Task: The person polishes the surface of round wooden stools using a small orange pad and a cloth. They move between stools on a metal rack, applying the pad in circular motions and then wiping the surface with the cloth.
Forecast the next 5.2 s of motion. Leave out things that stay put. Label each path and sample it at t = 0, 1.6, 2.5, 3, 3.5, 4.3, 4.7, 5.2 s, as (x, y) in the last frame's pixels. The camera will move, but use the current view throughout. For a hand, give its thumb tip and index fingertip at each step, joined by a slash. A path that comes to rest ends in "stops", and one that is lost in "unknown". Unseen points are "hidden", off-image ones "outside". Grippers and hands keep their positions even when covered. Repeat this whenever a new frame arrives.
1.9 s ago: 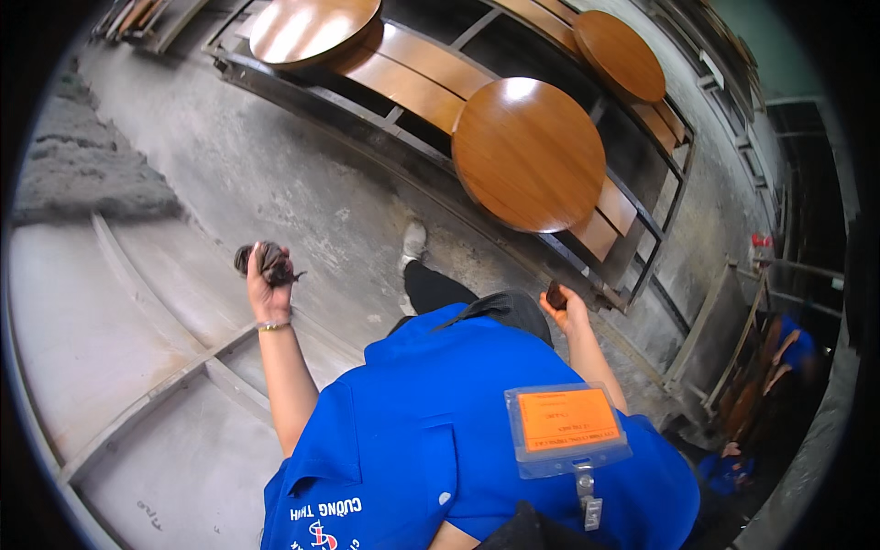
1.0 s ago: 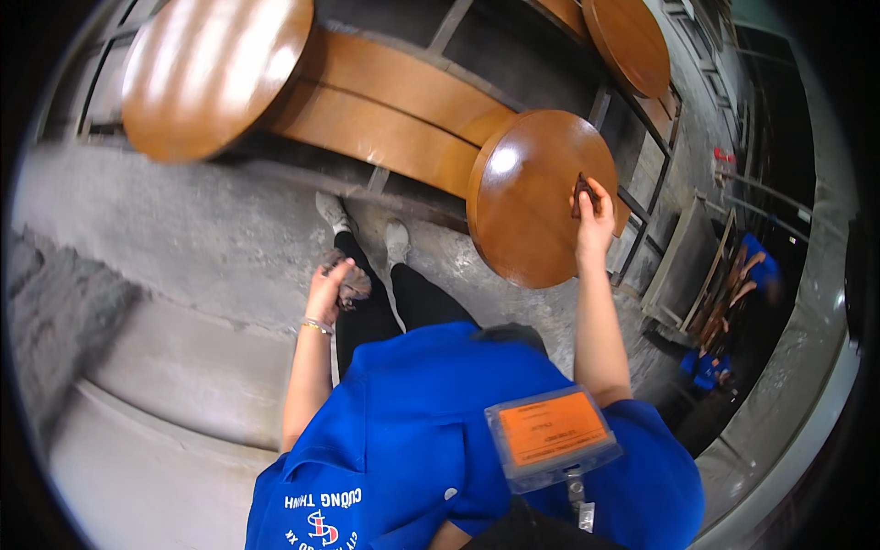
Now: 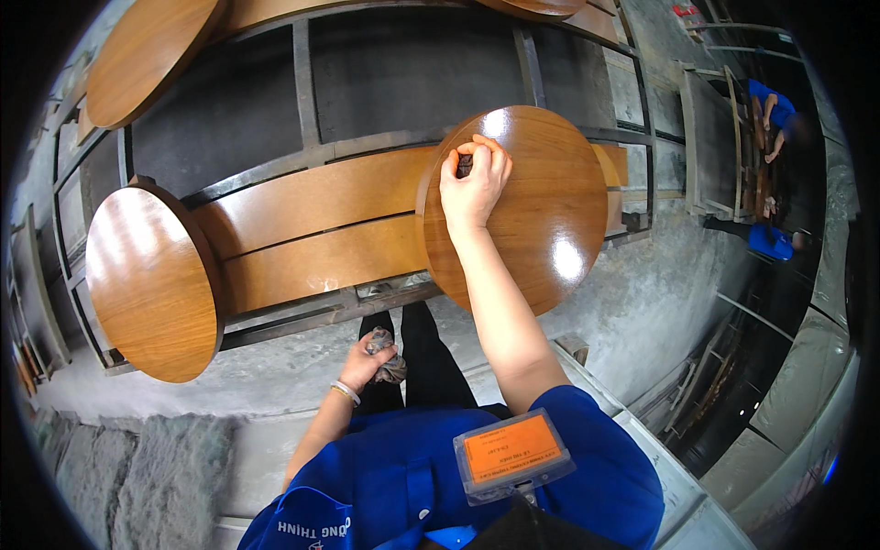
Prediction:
crumpled gray cloth: (385, 356) (366, 366) (368, 362) (352, 365) (328, 372) (346, 382) (330, 382) (300, 367)
small orange-brown polishing pad: (465, 164) hidden (473, 134) (471, 159) (517, 169) hidden hidden hidden
left hand: (395, 348)/(388, 338) (370, 354)/(367, 350) (373, 350)/(370, 349) (356, 351)/(351, 351) (330, 357)/(326, 357) (345, 367)/(342, 367) (331, 366)/(327, 367) (304, 352)/(299, 351)
right hand: (444, 154)/(460, 146) (484, 121)/(486, 116) (476, 138)/(476, 137) (456, 170)/(454, 160) (517, 174)/(516, 172) (497, 203)/(497, 196) (552, 231)/(556, 228) (548, 204)/(548, 198)

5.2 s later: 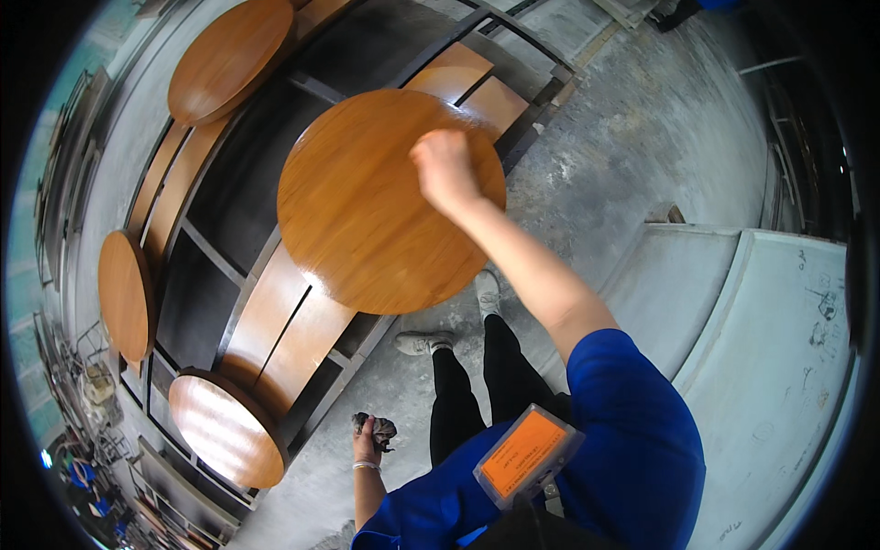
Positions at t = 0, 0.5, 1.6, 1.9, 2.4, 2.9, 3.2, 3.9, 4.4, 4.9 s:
crumpled gray cloth: (377, 430) (389, 429) (401, 415) (401, 419) (400, 421) (399, 417) (399, 413) (367, 379) (302, 267) (293, 235)
small orange-brown polishing pad: hidden (415, 247) (488, 230) hidden hidden hidden hidden hidden (531, 79) (599, 95)
left hand: (372, 417)/(371, 418) (383, 413)/(383, 414) (394, 400)/(395, 403) (392, 406)/(393, 407) (391, 409)/(393, 410) (391, 405)/(393, 407) (388, 403)/(394, 399) (340, 382)/(346, 355) (319, 263)/(276, 263) (302, 231)/(270, 233)
right hand: (424, 158)/(417, 154) (423, 253)/(414, 247) (479, 229)/(477, 224) (365, 306)/(360, 301) (346, 284)/(336, 283) (320, 243)/(313, 241) (321, 211)/(313, 208) (310, 184)/(299, 181) (525, 79)/(524, 73) (594, 93)/(594, 88)

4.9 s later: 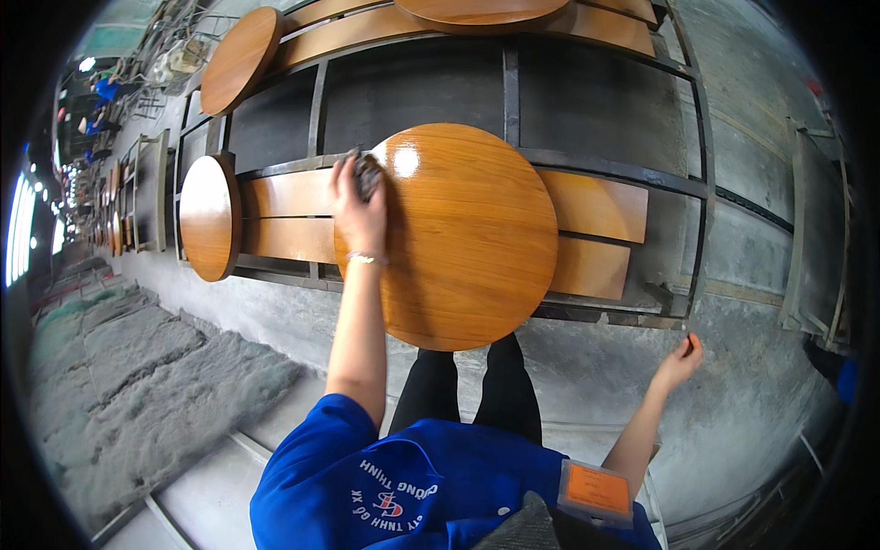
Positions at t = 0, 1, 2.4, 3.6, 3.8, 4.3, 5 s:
crumpled gray cloth: (366, 175) (384, 155) (321, 224) (424, 281) (333, 260) (593, 365) (278, 386)
small orange-brown polishing pad: (687, 345) (697, 378) (713, 375) (725, 342) (731, 341) (720, 332) (491, 281)
left hand: (376, 178)/(352, 157) (393, 170)/(369, 151) (330, 227)/(318, 219) (421, 298)/(422, 287) (340, 270)/(332, 259) (583, 383)/(592, 370) (263, 375)/(271, 365)
right hand: (687, 340)/(692, 336) (697, 374)/(704, 371) (711, 370)/(719, 366) (722, 338)/(731, 331) (727, 338)/(736, 332) (718, 330)/(727, 322) (495, 261)/(492, 255)

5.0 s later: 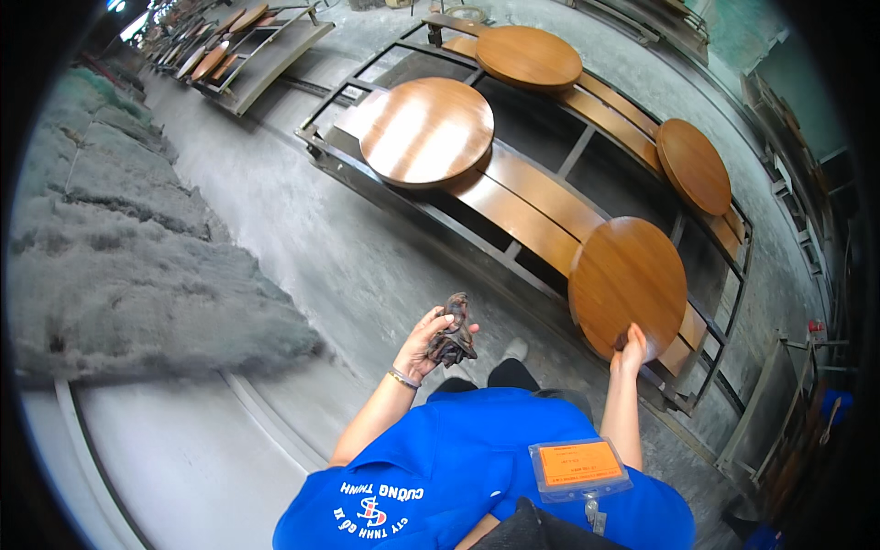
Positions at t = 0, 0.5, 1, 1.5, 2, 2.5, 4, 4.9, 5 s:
crumpled gray cloth: (452, 334) (336, 231) (341, 150) (344, 143) (338, 142) (322, 148) (317, 160) (331, 168) (332, 164)
small orange-brown polishing pad: (622, 340) (485, 145) (490, 114) hidden hidden hidden hidden (386, 114) (387, 116)
left hand: (446, 314)/(456, 309) (320, 204)/(333, 209) (355, 135)/(364, 127) (360, 134)/(379, 127) (352, 132)/(369, 123) (336, 138)/(352, 131) (330, 151)/(347, 143) (348, 154)/(360, 150) (349, 152)/(362, 148)
right hand: (633, 327)/(632, 323) (481, 138)/(482, 136) (487, 113)/(492, 109) (447, 107)/(447, 102) (467, 101)/(467, 97) (453, 107)/(453, 106) (482, 154)/(486, 149) (372, 111)/(378, 109) (375, 116)/(379, 115)

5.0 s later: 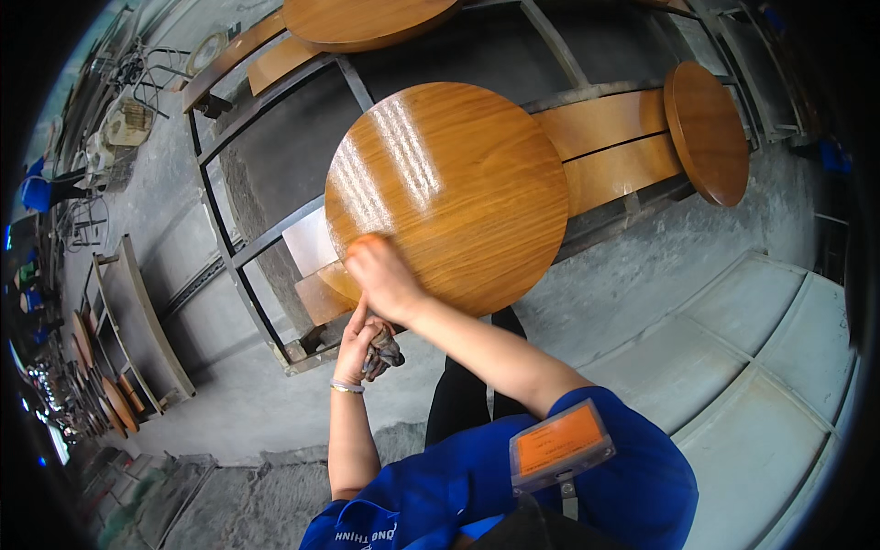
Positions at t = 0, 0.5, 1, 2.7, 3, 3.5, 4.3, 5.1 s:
crumpled gray cloth: (382, 351) (383, 354) (364, 358) (395, 357) (395, 363) (388, 367) (386, 367) (388, 377)
small orange-brown polishing pad: (360, 246) (376, 256) (491, 252) (480, 208) (546, 159) (547, 137) (475, 223) hidden
left hand: (377, 322)/(365, 293) (376, 324)/(365, 297) (354, 330)/(354, 302) (381, 333)/(382, 314) (383, 336)/(386, 318) (375, 342)/(380, 322) (369, 346)/(369, 324) (363, 360)/(363, 340)
right hand: (354, 266)/(352, 258) (369, 281)/(367, 273) (481, 271)/(475, 265) (505, 211)/(499, 207) (542, 174)/(538, 167) (537, 142)/(534, 132) (462, 238)/(456, 233) (381, 164)/(369, 154)

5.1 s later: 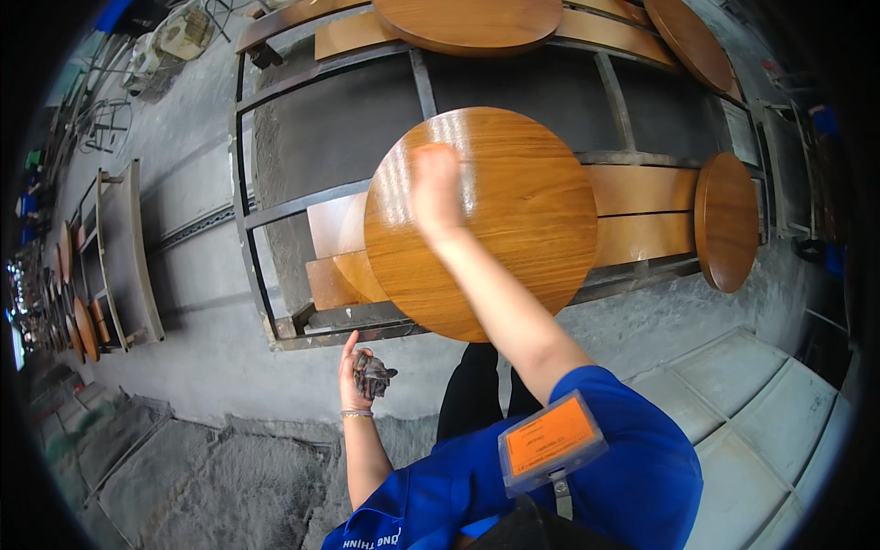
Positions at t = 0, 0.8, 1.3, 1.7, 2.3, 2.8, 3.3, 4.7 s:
crumpled gray cloth: (371, 375) (392, 294) (422, 249) (498, 249) (510, 288) (573, 252) (371, 244) (354, 202)
small orange-brown polishing pad: hidden (676, 264) (677, 297) (684, 292) (676, 317) (680, 322) (683, 329) (676, 347)
left hand: (352, 352)/(355, 333) (384, 285)/(371, 261) (431, 243)/(415, 232) (499, 264)/(495, 249) (510, 300)/(506, 288) (568, 265)/(569, 249) (386, 244)/(375, 237) (366, 204)/(354, 202)
right hand: (428, 169)/(420, 156) (669, 265)/(675, 256) (677, 301)/(679, 288) (684, 298)/(685, 284) (679, 321)/(673, 313) (681, 325)/(677, 319) (684, 332)/(680, 325) (676, 347)/(672, 340)

